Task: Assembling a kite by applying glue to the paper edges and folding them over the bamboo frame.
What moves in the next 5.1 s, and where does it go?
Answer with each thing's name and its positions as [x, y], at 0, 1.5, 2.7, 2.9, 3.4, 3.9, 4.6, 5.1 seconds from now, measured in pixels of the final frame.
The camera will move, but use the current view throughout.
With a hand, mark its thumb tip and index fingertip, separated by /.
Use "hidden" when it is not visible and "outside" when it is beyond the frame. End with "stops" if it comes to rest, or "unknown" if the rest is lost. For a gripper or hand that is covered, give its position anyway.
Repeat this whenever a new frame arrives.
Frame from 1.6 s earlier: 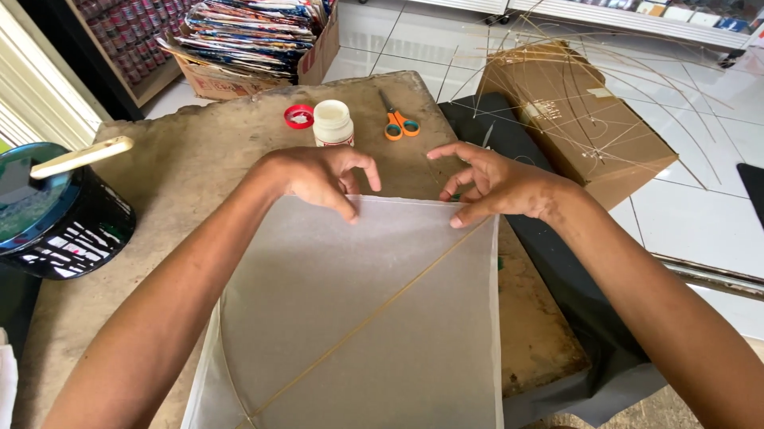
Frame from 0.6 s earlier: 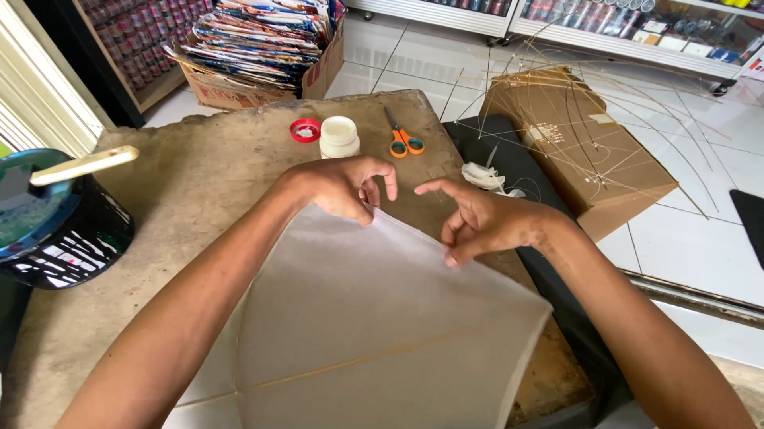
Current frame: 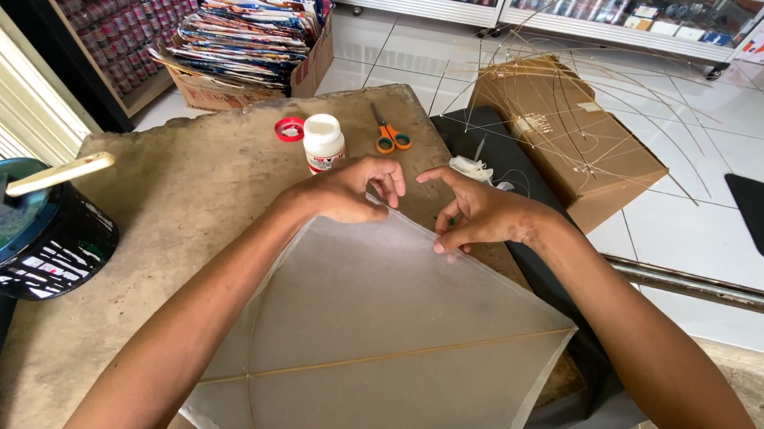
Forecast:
white paper kite with bamboo frame: [364, 352] [391, 329] [370, 306] [366, 305] [360, 307] [354, 306] [322, 267] [322, 267]
left hand: [383, 214]/[402, 199] [383, 186]/[409, 159] [366, 178]/[387, 163] [369, 177]/[389, 164] [370, 181]/[388, 166] [374, 182]/[388, 170] [345, 180]/[326, 168] [346, 164]/[305, 132]
right hand: [441, 253]/[418, 182] [434, 246]/[423, 184] [435, 246]/[424, 186] [436, 234]/[427, 180] [441, 217]/[434, 169] [434, 238]/[422, 185] [422, 228]/[415, 188] [389, 222]/[384, 178]

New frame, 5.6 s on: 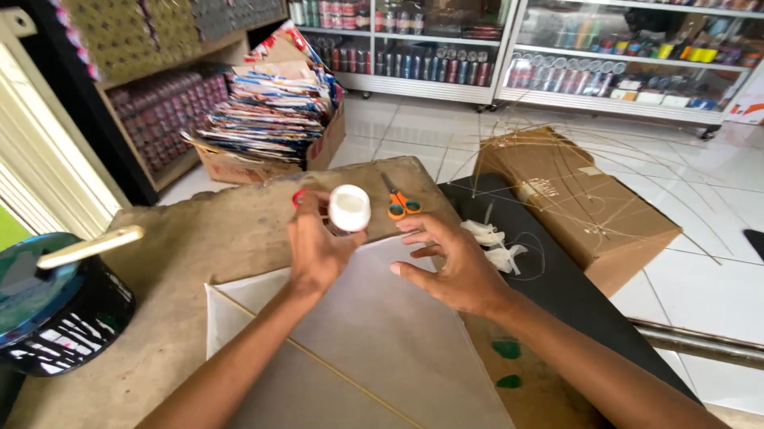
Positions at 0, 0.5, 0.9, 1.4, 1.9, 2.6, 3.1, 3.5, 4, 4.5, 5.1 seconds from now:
white glue jar with red label: [347, 212] [366, 214] [367, 218] [367, 220] [364, 219] [349, 208] stops
left hand: [366, 231]/[334, 201] [381, 236]/[355, 195] [379, 239]/[358, 199] [376, 240]/[357, 202] [378, 240]/[355, 201] [370, 224]/[340, 200] [387, 243]/[388, 231] [400, 267]/[412, 251] [399, 269]/[411, 254] stops
right hand: [398, 273]/[399, 224] [373, 234]/[373, 210] [374, 239]/[370, 213] [372, 237]/[378, 224] [377, 243]/[370, 206] [418, 261]/[409, 225] [442, 265]/[434, 237] [431, 255]/[425, 231] [428, 258]/[423, 236] stops

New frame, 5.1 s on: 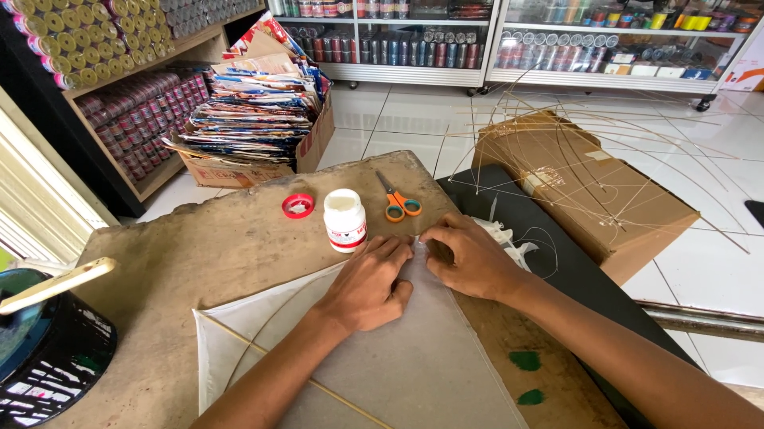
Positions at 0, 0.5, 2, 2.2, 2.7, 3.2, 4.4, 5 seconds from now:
left hand: [400, 282]/[409, 265] [398, 281]/[409, 264] [397, 283]/[411, 262] [397, 283]/[412, 261] [396, 283]/[411, 262] [398, 282]/[410, 266] [422, 289]/[420, 262] [422, 288]/[418, 265]
right hand: [428, 263]/[424, 240] [441, 271]/[430, 258] [455, 262]/[421, 232] [455, 263]/[423, 236] [456, 265]/[416, 236] [475, 290]/[423, 250] [468, 287]/[439, 275] [490, 303]/[455, 293]

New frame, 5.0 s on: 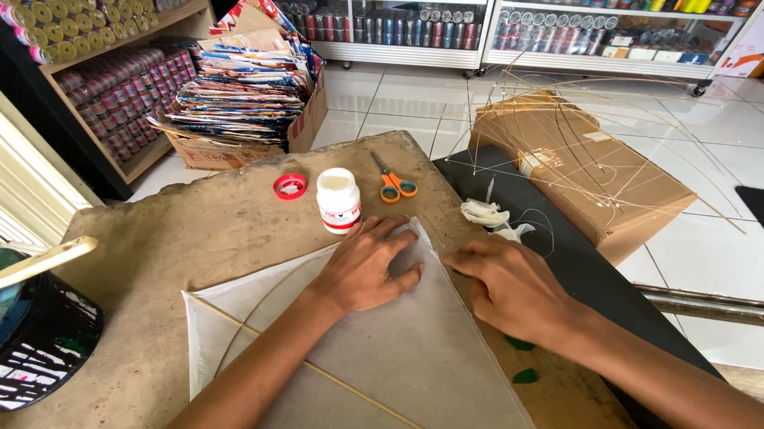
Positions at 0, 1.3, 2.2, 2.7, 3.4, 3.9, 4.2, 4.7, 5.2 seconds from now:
left hand: [419, 266]/[415, 244] [412, 269]/[412, 238] [419, 268]/[417, 242] [421, 265]/[417, 241] [419, 267]/[417, 242] [413, 261]/[408, 243] [349, 224]/[328, 222] [349, 218]/[313, 188] [354, 220]/[317, 189]
right hand: [486, 281]/[452, 271] [498, 283]/[449, 252] [460, 258]/[431, 242] [468, 266]/[435, 250] [496, 307]/[449, 282] [491, 277]/[454, 268] [397, 219]/[389, 192] [335, 216]/[337, 190] [337, 214]/[338, 190]

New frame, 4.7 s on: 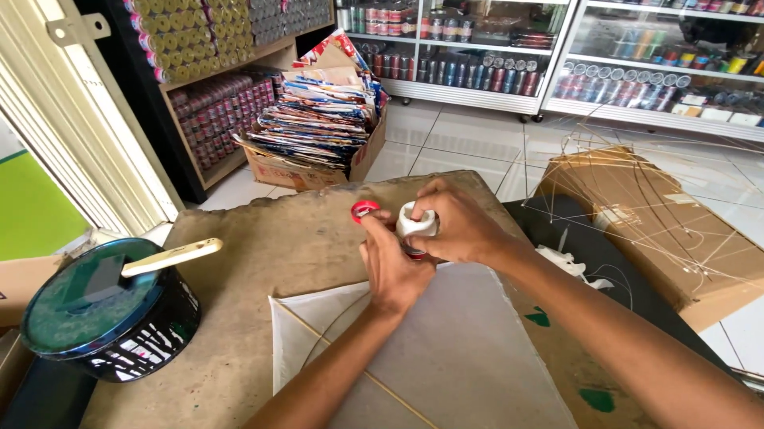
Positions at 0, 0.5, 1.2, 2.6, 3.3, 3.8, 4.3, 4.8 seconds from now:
left hand: [423, 250]/[393, 218] [426, 252]/[395, 219] [449, 283]/[464, 265] [482, 329]/[500, 313] [484, 332]/[502, 309] [485, 334]/[502, 310] [482, 317]/[490, 283] [425, 256]/[391, 219]
right hand: [412, 246]/[416, 222] [415, 245]/[417, 223] [544, 362]/[526, 324] [539, 362]/[516, 326] [566, 377]/[526, 330] [579, 404]/[537, 379] [553, 330]/[526, 302] [423, 249]/[428, 216]

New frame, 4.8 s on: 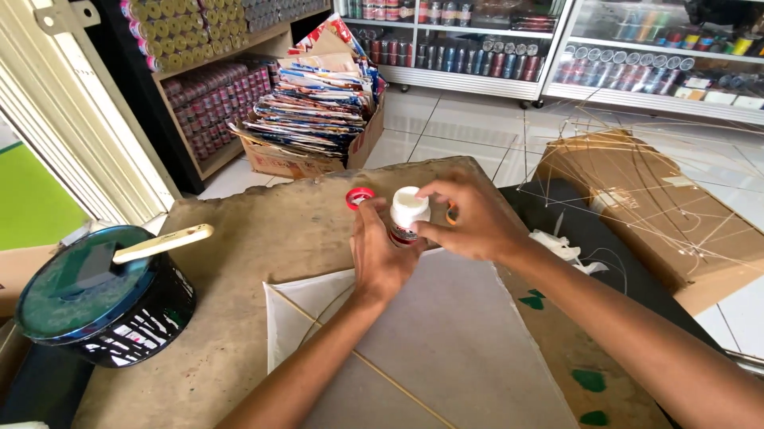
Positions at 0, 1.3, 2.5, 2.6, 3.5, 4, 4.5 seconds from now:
left hand: [421, 240]/[386, 203] [420, 238]/[395, 206] [509, 362]/[523, 325] [509, 363]/[523, 325] [507, 361]/[520, 324] stops
right hand: [418, 232]/[423, 199] [410, 229]/[413, 202] [568, 385]/[534, 343] [568, 383]/[533, 340] [564, 389]/[532, 344] [571, 403]/[536, 353] [599, 417]/[554, 366]

